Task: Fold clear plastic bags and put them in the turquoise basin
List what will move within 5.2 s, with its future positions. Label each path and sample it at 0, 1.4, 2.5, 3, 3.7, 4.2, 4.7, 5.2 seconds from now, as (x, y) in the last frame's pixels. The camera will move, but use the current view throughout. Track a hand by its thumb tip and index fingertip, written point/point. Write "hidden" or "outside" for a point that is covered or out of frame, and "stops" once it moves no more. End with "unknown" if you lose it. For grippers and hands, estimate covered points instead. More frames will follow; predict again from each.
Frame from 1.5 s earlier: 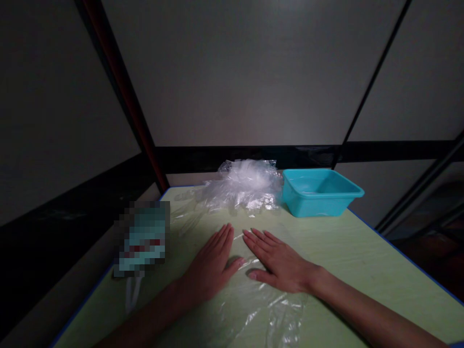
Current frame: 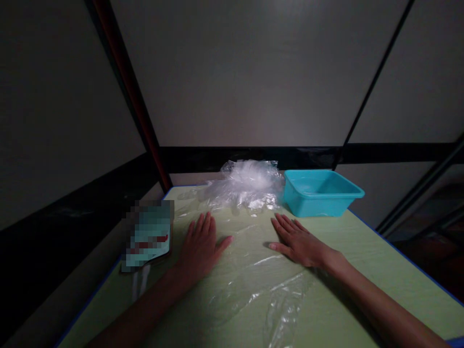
left hand: (230, 239)/(214, 220) (262, 287)/(267, 245) outside/(315, 343) outside/(315, 345) outside outside/(313, 347) outside (265, 281)/(266, 242)
right hand: (269, 247)/(271, 219) (267, 258)/(258, 233) (262, 279)/(246, 247) (272, 257)/(261, 228) (281, 242)/(273, 217) (264, 281)/(250, 243) (279, 249)/(270, 221) (268, 244)/(262, 217)

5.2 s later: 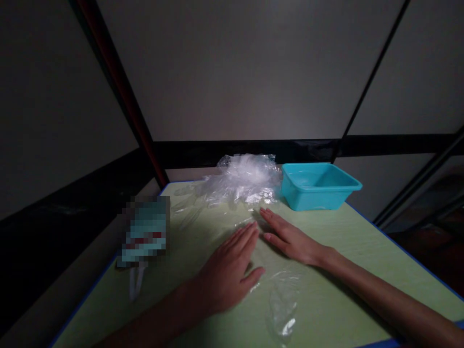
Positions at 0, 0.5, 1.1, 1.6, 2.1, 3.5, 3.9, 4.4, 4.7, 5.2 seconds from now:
clear plastic bag: (249, 260) (249, 259) (247, 259) (249, 265) (249, 263) (248, 263) (248, 262) (248, 261) (247, 257) (247, 248)
left hand: (260, 274)/(261, 236) (244, 281)/(240, 235) (242, 285)/(239, 236) (234, 251)/(229, 222) (233, 248)/(228, 224) (233, 249)/(229, 224) (232, 248)/(228, 225) (227, 237)/(228, 222) (226, 236)/(226, 220) (229, 232)/(226, 213)
right hand: (264, 237)/(258, 211) (243, 262)/(240, 228) (253, 247)/(251, 217) (249, 268)/(240, 234) (240, 257)/(233, 230) (253, 248)/(247, 221) (262, 238)/(260, 214) unknown

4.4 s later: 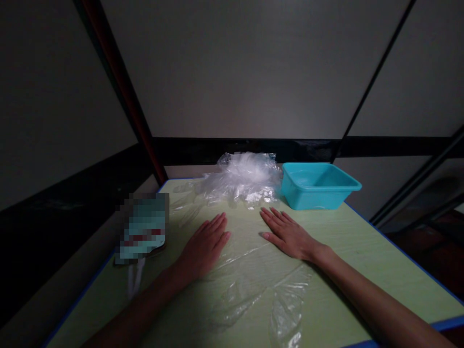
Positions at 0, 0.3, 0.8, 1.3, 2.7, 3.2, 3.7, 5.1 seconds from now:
clear plastic bag: (248, 259) (247, 256) (248, 247) (245, 258) (246, 249) (246, 250) (245, 251) (248, 265)
left hand: (228, 235)/(229, 221) (226, 234)/(226, 218) (230, 230)/(227, 211) (243, 246)/(239, 223) (240, 249)/(232, 221) (269, 287)/(258, 237) (271, 306)/(261, 250) (241, 247)/(235, 219)

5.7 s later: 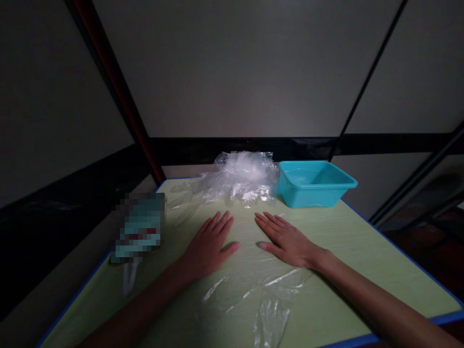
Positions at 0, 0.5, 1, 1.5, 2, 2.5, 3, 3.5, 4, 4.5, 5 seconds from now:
clear plastic bag: (244, 261) (244, 259) (245, 257) (246, 255) (247, 253) (248, 254) (244, 238) (239, 208) (224, 181) (227, 221) (229, 266)
left hand: (237, 245)/(233, 220) (227, 228)/(224, 217) (220, 209)/(220, 207) (224, 205)/(223, 204) (220, 202)/(219, 203) (217, 207)/(216, 210) (211, 199)/(210, 200) (202, 184)/(201, 185) (176, 151)/(175, 152) (160, 247)/(162, 247) unknown
right hand: (258, 249)/(252, 221) (274, 226)/(269, 210) (278, 215)/(278, 214) (279, 214)/(282, 217) (276, 213)/(281, 213) (280, 214)/(283, 218) (279, 195)/(279, 196) (274, 177)/(278, 178) (266, 142)/(271, 146) (300, 227)/(287, 224) (316, 311)/(296, 318)

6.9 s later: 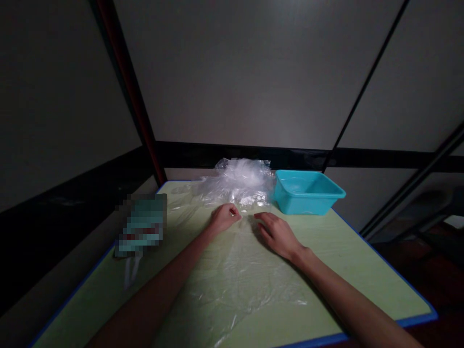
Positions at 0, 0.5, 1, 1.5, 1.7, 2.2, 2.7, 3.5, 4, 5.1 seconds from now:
clear plastic bag: (243, 274) (243, 271) (240, 266) (240, 268) (238, 267) (238, 264) stops
left hand: (239, 216)/(237, 216) (242, 215)/(236, 208) (234, 211)/(232, 202) (234, 234)/(241, 220) (229, 238)/(235, 222) (235, 231)/(238, 215) (235, 231)/(238, 216) (235, 231)/(239, 217) (215, 224)/(214, 209) (219, 233)/(218, 222)
right hand: (260, 227)/(253, 221) (256, 233)/(250, 231) (254, 237)/(246, 228) (250, 247)/(251, 225) (249, 248)/(250, 224) (247, 242)/(246, 219) (241, 249)/(240, 225) (268, 247)/(264, 223) (267, 248)/(264, 223) (276, 238)/(271, 213)

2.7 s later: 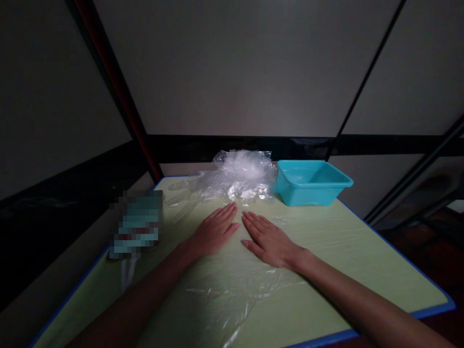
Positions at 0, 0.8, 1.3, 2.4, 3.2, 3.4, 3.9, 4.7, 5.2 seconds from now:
left hand: (237, 226)/(239, 210) (237, 226)/(240, 211) (216, 219)/(214, 204) (220, 228)/(218, 217) (197, 217)/(204, 209) (214, 230)/(219, 218) (219, 247)/(219, 228) (219, 246)/(218, 223) (244, 284)/(238, 254)
right hand: (244, 244)/(242, 219) (272, 241)/(267, 216) (271, 241)/(267, 216) (280, 232)/(274, 205) (279, 231)/(272, 207) (266, 234)/(262, 211) (224, 255)/(222, 230) (276, 250)/(270, 224) (239, 257)/(236, 228)

